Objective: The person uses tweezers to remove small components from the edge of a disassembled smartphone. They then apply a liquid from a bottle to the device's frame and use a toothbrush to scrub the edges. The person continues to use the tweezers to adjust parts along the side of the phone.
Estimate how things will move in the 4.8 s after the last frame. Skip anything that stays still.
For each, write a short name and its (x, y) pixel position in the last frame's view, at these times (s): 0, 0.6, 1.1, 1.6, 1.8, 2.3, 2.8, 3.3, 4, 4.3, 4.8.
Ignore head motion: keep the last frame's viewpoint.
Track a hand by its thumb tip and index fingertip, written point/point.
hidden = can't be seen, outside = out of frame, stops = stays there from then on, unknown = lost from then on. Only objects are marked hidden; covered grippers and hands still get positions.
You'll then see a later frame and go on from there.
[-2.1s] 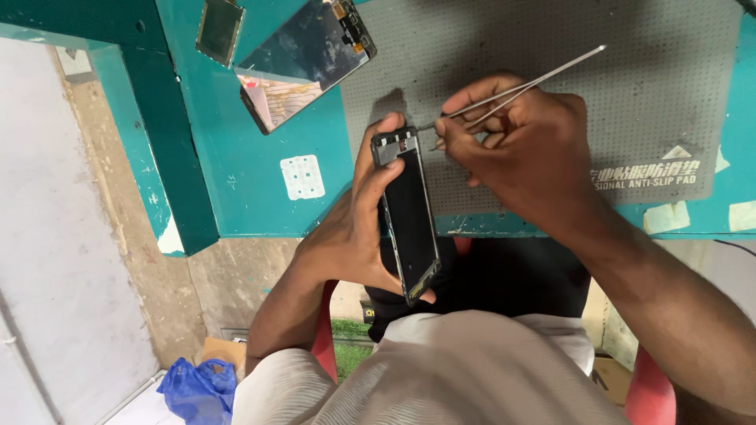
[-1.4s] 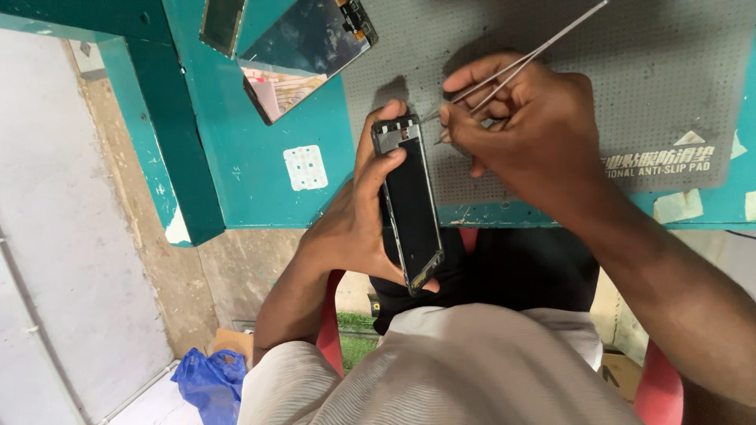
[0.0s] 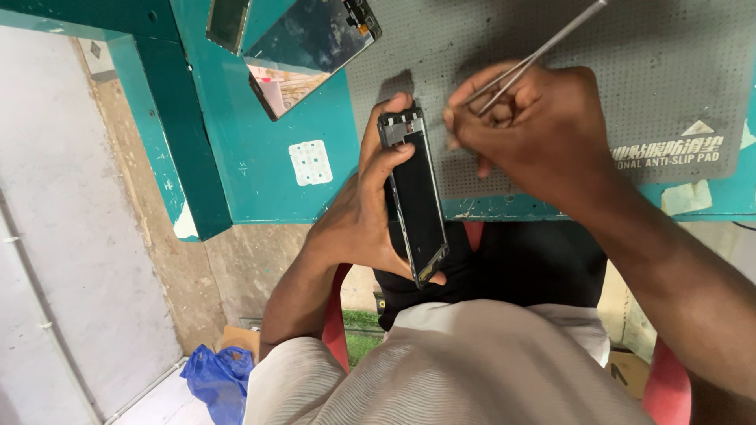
long metal tweezers: (522, 66) (526, 71) (521, 71) (522, 65) (518, 68) (489, 59) (493, 56) (492, 59) (484, 64) stops
right hand: (449, 112)/(457, 105) (452, 116)/(456, 108) (452, 120)/(457, 114) (450, 109)/(452, 94) (441, 117)/(442, 100) (439, 100)/(450, 77) (439, 100)/(450, 83) (438, 111)/(446, 95) (439, 130)/(445, 110) stops

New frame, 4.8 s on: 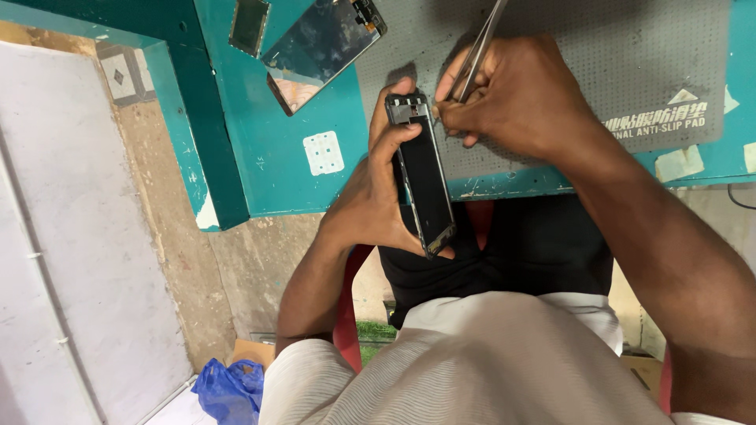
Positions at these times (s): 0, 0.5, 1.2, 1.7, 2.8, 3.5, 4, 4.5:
long metal tweezers: (477, 52) (478, 51) (475, 55) (475, 56) (481, 46) (480, 46) (483, 42) (492, 38)
right hand: (440, 108)/(446, 93) (441, 104)/(448, 91) (441, 105)/(448, 92) (442, 104)/(449, 91) (439, 92)/(446, 79) (439, 98)/(444, 86) (435, 78)/(445, 70) (444, 98)/(448, 83)

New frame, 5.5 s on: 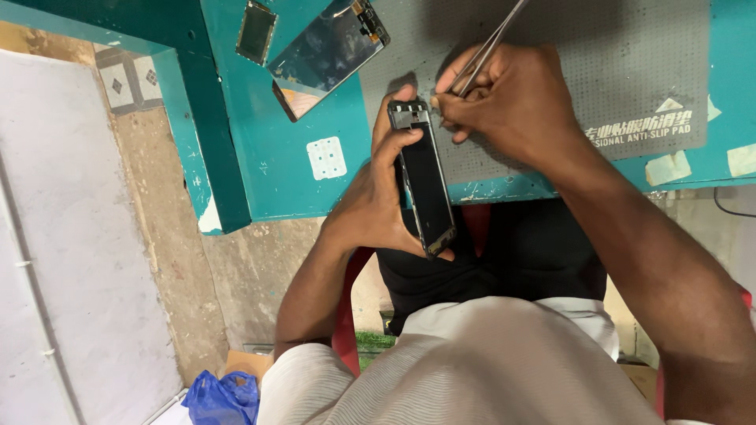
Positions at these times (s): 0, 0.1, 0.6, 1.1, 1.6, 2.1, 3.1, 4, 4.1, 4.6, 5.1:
long metal tweezers: (487, 51) (487, 51) (487, 51) (485, 50) (484, 48) (484, 48) (478, 49) (481, 46) (482, 44) (487, 37) (491, 34)

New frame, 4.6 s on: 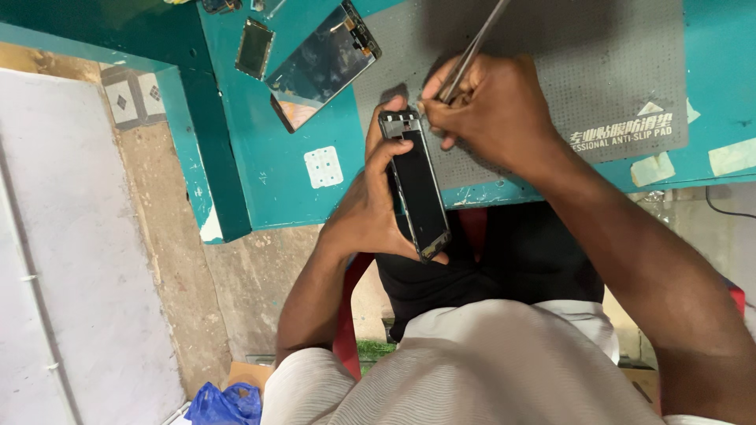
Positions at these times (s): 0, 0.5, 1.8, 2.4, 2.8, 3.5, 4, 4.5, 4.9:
black smartphone frame: (415, 185) (416, 185) (402, 200) (381, 206) (387, 218) (363, 266) (365, 274) (358, 260) (339, 263)
long metal tweezers: (471, 53) (475, 50) (490, 22) stops
green and black toothbrush: hidden hidden hidden outside (534, 174) (532, 203) (544, 201) (565, 130) (573, 107)
left hand: (442, 265)/(406, 139) (442, 264)/(403, 138) (436, 279)/(380, 150) (420, 289)/(348, 162) (421, 297)/(360, 191) (381, 343)/(322, 228) (365, 351)/(337, 226) (358, 294)/(367, 187) (321, 343)/(337, 201)
right hand: (423, 104)/(429, 95) (432, 114)/(434, 105) outside outside (479, 177)/(467, 149) (479, 204)/(460, 191) (493, 201)/(472, 203) (523, 164)/(479, 170) (548, 148)/(488, 151)

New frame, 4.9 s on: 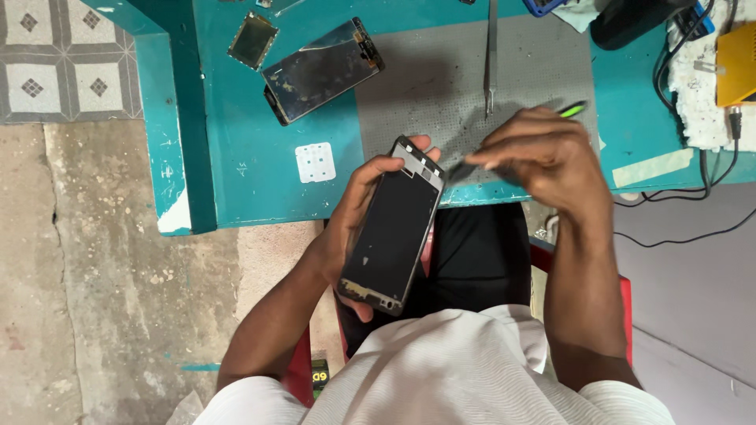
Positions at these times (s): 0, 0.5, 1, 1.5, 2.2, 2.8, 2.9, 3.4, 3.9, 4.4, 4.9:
black smartphone frame: (392, 227) (411, 207) (418, 196) (432, 211) (431, 213) (432, 215) (433, 215) (432, 198) (428, 194) (431, 203) (456, 135)
long metal tweezers: (491, 57) (491, 57) (491, 57) (491, 57) (491, 57) (491, 57) (491, 57) (491, 57) (491, 47) (474, 102) (451, 66)
green and black toothbrush: (517, 141) (567, 66) (562, 83) stops
left hand: (365, 314)/(395, 168) (430, 291)/(405, 179) (435, 275)/(418, 183) (445, 262)/(435, 224) (444, 279)/(427, 207) (442, 282)/(429, 207) (442, 282)/(426, 206) (453, 269)/(431, 180) (449, 267)/(432, 174) (437, 288)/(432, 156) (447, 165)/(448, 85)
right hand: (512, 162)/(476, 159) (564, 74)/(565, 31) (441, 175)/(439, 147) (451, 182)/(454, 169) (454, 184)/(460, 172) (457, 187)/(462, 173) (457, 186)/(461, 173) (479, 99)/(505, 73) (500, 112)/(508, 107) (513, 149)/(523, 133) (492, 175)/(510, 168)

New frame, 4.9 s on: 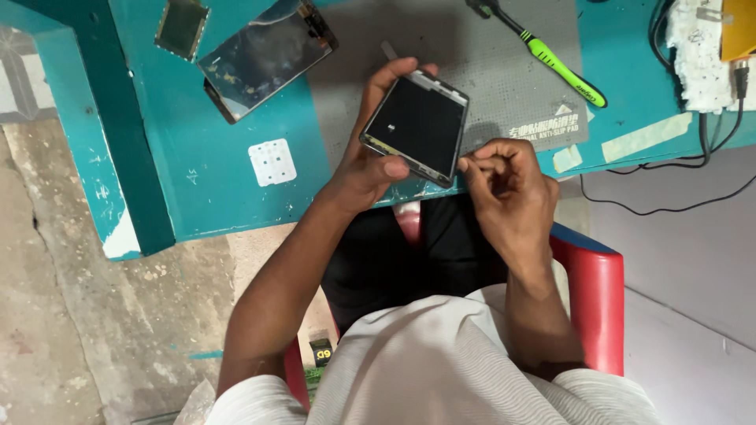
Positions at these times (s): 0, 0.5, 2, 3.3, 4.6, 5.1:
black smartphone frame: (417, 128) (403, 127) (411, 136) (421, 127) (419, 124) (386, 156)
left hand: (404, 169)/(407, 65) (375, 167)/(400, 65) (382, 186)/(412, 70) (399, 169)/(415, 67) (396, 160)/(415, 63) (386, 248)/(367, 80)
right hand: (467, 162)/(486, 153) (460, 176)/(479, 154) (464, 149)/(472, 145) (507, 159)/(517, 152) (495, 189)/(503, 182) (490, 160)/(511, 152)

